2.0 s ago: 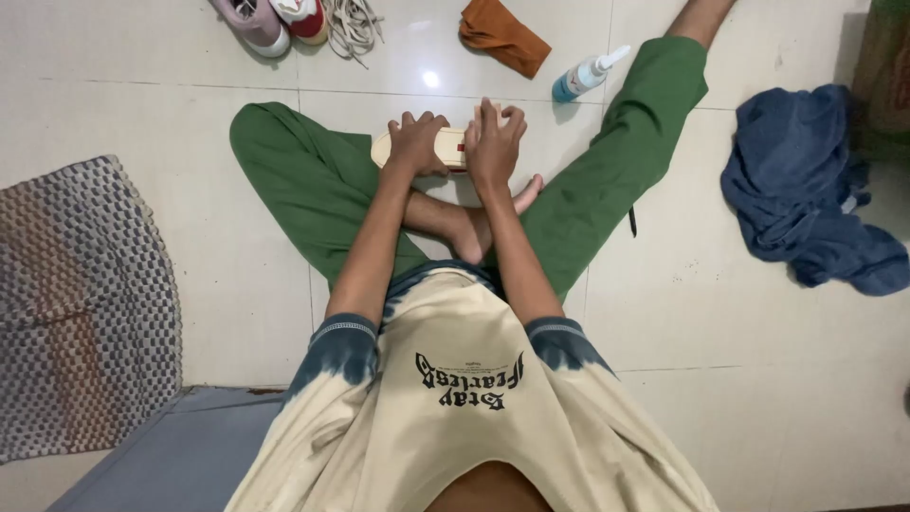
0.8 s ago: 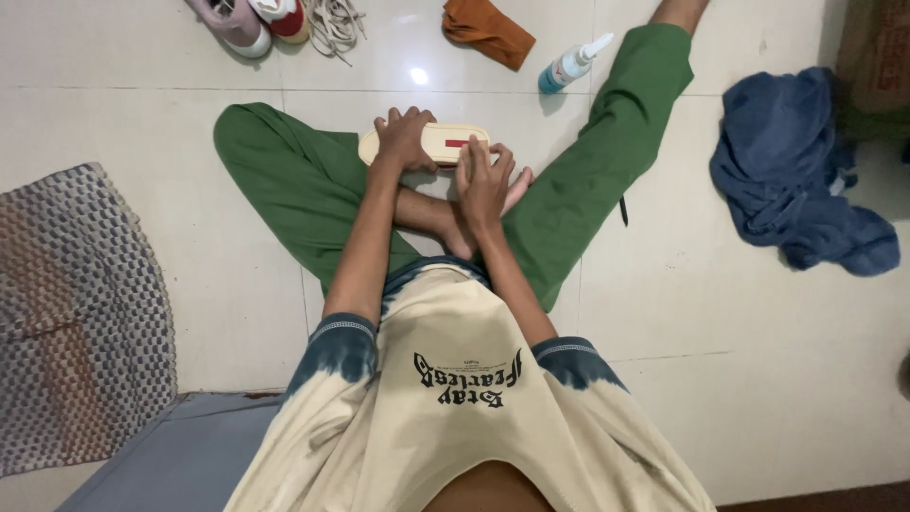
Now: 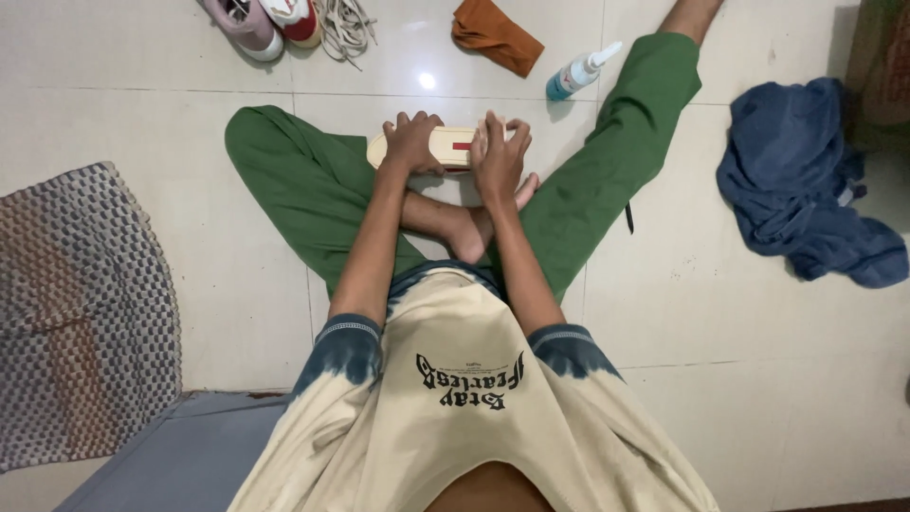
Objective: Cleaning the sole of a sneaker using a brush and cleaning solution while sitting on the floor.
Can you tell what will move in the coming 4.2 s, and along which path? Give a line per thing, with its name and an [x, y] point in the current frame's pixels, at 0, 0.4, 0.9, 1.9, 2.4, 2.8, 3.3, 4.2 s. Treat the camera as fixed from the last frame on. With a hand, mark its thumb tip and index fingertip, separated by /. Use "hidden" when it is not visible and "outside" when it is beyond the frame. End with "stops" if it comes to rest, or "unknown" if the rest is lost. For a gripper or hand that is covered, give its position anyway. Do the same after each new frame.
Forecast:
wooden shoe brush: [489, 137] [491, 156] [487, 133] [474, 167] [478, 134] [476, 163] [480, 150] [478, 172]
right hand: [478, 138]/[489, 115] [479, 155]/[493, 132] [476, 133]/[487, 108] [461, 167]/[473, 140] [466, 136]/[477, 110] [464, 163]/[476, 136] [468, 151]/[478, 125] [469, 174]/[478, 149]

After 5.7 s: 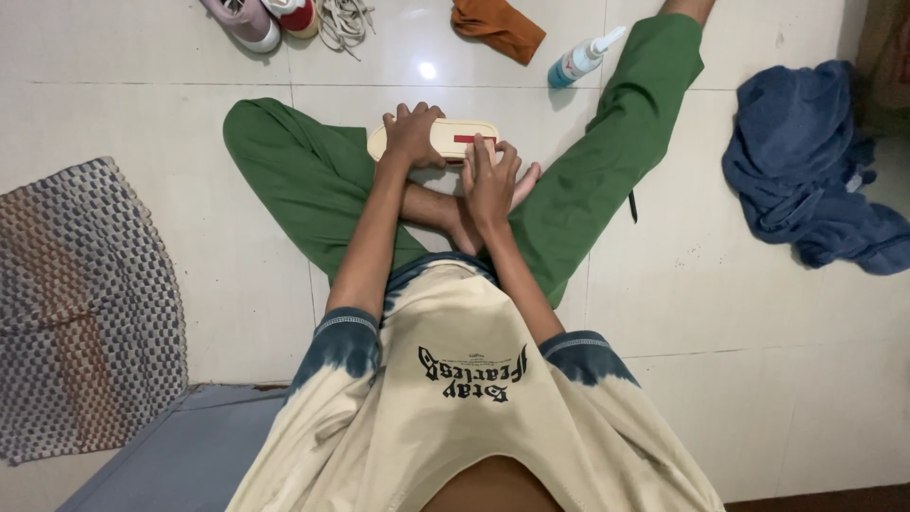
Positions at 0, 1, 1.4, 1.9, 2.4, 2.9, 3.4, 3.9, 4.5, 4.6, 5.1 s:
wooden shoe brush: [479, 161] [476, 123] [479, 166] [476, 128] [479, 132] [479, 164] [478, 136] [470, 127] [484, 139] [483, 127] [482, 156]
right hand: [469, 163]/[479, 136] [465, 125]/[473, 100] [466, 168]/[476, 139] [463, 130]/[473, 103] [468, 134]/[476, 108] [467, 168]/[477, 136] [467, 139]/[477, 110] [459, 129]/[468, 100] [475, 139]/[483, 113] [473, 127]/[482, 101] [473, 157]/[481, 132]

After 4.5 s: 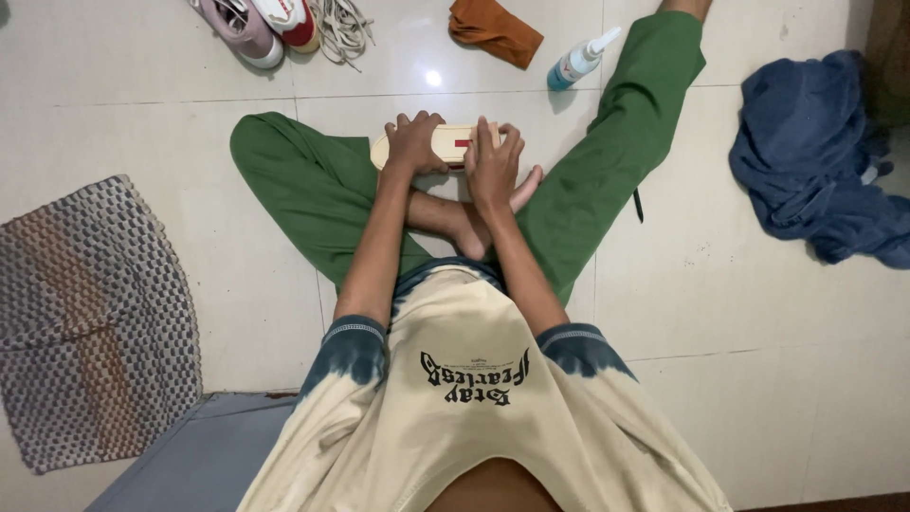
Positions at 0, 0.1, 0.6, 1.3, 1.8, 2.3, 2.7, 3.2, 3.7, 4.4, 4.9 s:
wooden shoe brush: [483, 144] [482, 133] [482, 161] [482, 167] [480, 161] [473, 128] [479, 166] [476, 160] [476, 132] [480, 129] [477, 157]
right hand: [474, 145]/[481, 119] [473, 133]/[480, 107] [473, 163]/[480, 137] [471, 168]/[479, 141] [470, 163]/[478, 134] [461, 129]/[470, 102] [469, 168]/[478, 142] [466, 160]/[474, 134] [465, 135]/[474, 108] [470, 130]/[478, 103] [468, 156]/[474, 133]

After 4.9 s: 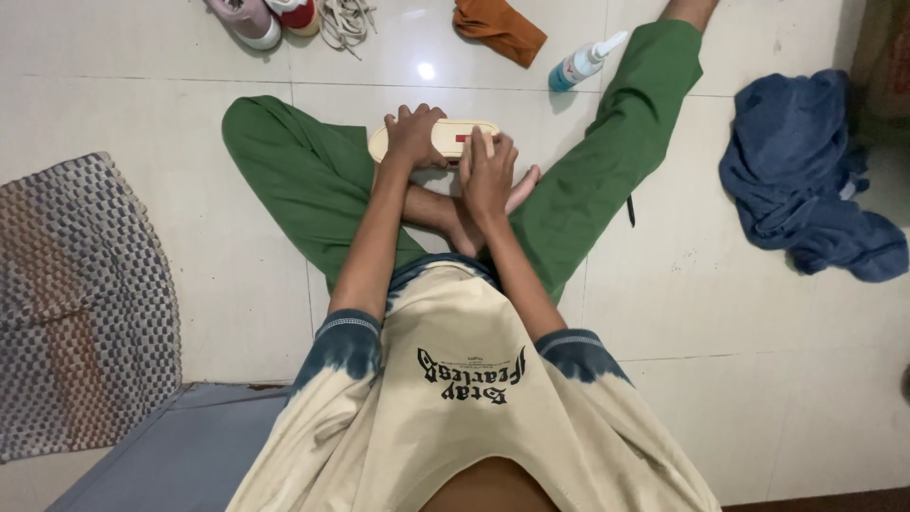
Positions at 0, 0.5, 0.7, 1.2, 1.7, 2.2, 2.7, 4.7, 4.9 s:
wooden shoe brush: [478, 154] [481, 156] [481, 153] [510, 117] [539, 130] hidden hidden [543, 130] [543, 130]
orange cloth: [499, 28] [499, 28] [499, 28] [499, 28] [499, 28] [497, 19] [489, 14] [469, 148] [469, 162]
right hand: [469, 152]/[476, 129] [470, 158]/[481, 131] [470, 153]/[479, 128] [516, 91]/[526, 92] [565, 120]/[563, 121] [511, 55]/[503, 21] [503, 42]/[510, 8] [486, 173]/[472, 148] [494, 184]/[477, 159]

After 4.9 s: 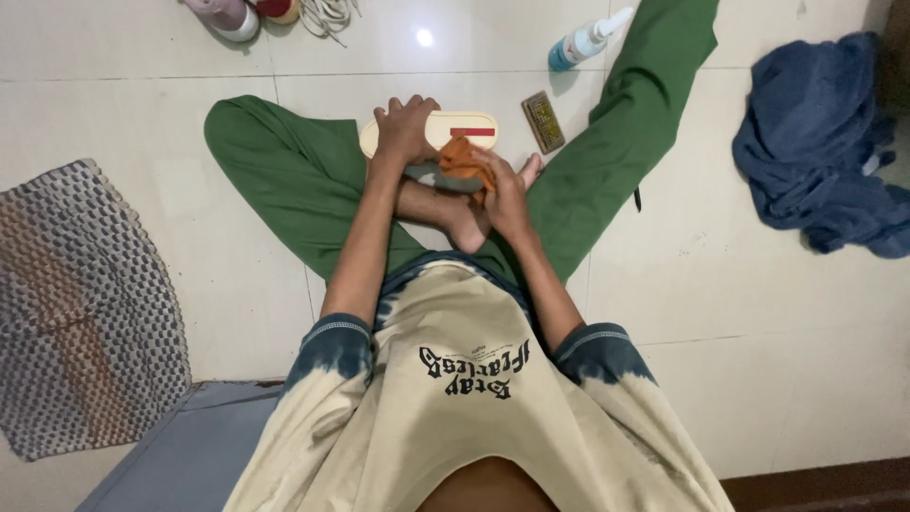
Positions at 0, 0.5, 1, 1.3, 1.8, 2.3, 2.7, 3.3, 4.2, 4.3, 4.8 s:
white and red sneaker with cream sole: [428, 135] [431, 143] [430, 129] [432, 122] stops
orange cloth: [466, 162] [524, 168] [507, 184] [501, 191] [486, 202] [475, 212] [454, 201] [461, 213] [447, 244] [449, 246] [467, 268]
left hand: [436, 159]/[436, 115] [439, 170]/[439, 113] [453, 161]/[433, 94] [460, 143]/[428, 85] [457, 119]/[445, 95] [459, 190]/[458, 175] [422, 171]/[406, 154] [440, 205]/[411, 160] [437, 262]/[429, 209] [426, 258]/[426, 214] [443, 261]/[426, 252]
right hand: [494, 181]/[475, 157] [528, 162]/[533, 150] [526, 179]/[519, 163] [518, 183]/[517, 162] [499, 192]/[497, 173] [482, 208]/[479, 189] [477, 224]/[485, 186] [516, 202]/[530, 177] [481, 255]/[483, 231] [486, 254]/[486, 236] [531, 248]/[520, 232]

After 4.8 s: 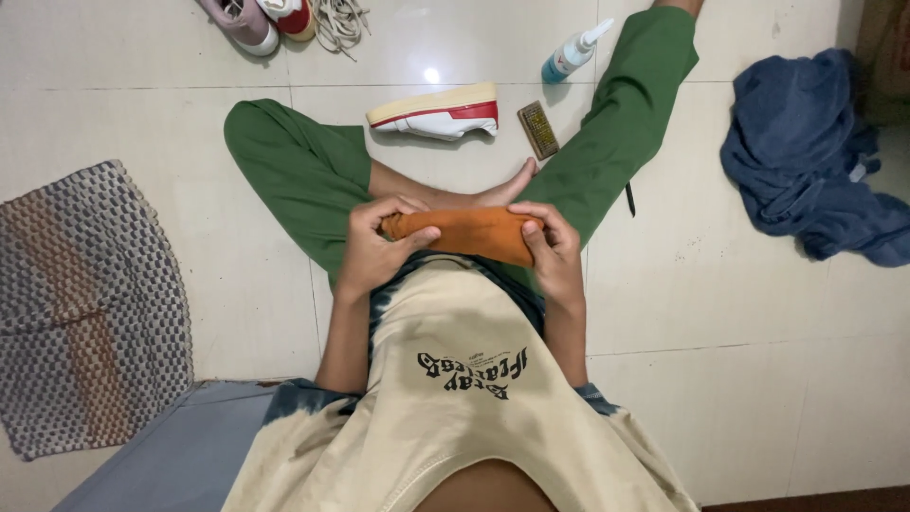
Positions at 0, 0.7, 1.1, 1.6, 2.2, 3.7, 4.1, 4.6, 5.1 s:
white and red sneaker with cream sole: [434, 112] [434, 112] [434, 112] [434, 112] [434, 112] [432, 113] [430, 118] [435, 122] [485, 103]
orange cloth: [462, 232] [465, 230] [471, 231] [465, 239] [490, 252] [585, 227] [587, 225] [550, 210] [559, 34]
left hand: [440, 227]/[425, 221] [434, 213]/[425, 198] [429, 226]/[423, 198] [428, 257]/[413, 210] [448, 257]/[438, 228] [440, 111]/[443, 134] [434, 120]/[456, 140] [408, 121]/[418, 130] [435, 93]/[474, 109]
right hand: [523, 222]/[513, 209] [516, 226]/[513, 215] [545, 214]/[534, 204] [495, 273]/[504, 224] [518, 272]/[530, 251] [607, 206]/[597, 189] [606, 205]/[603, 185] [557, 197]/[573, 174] [567, 43]/[564, 19]

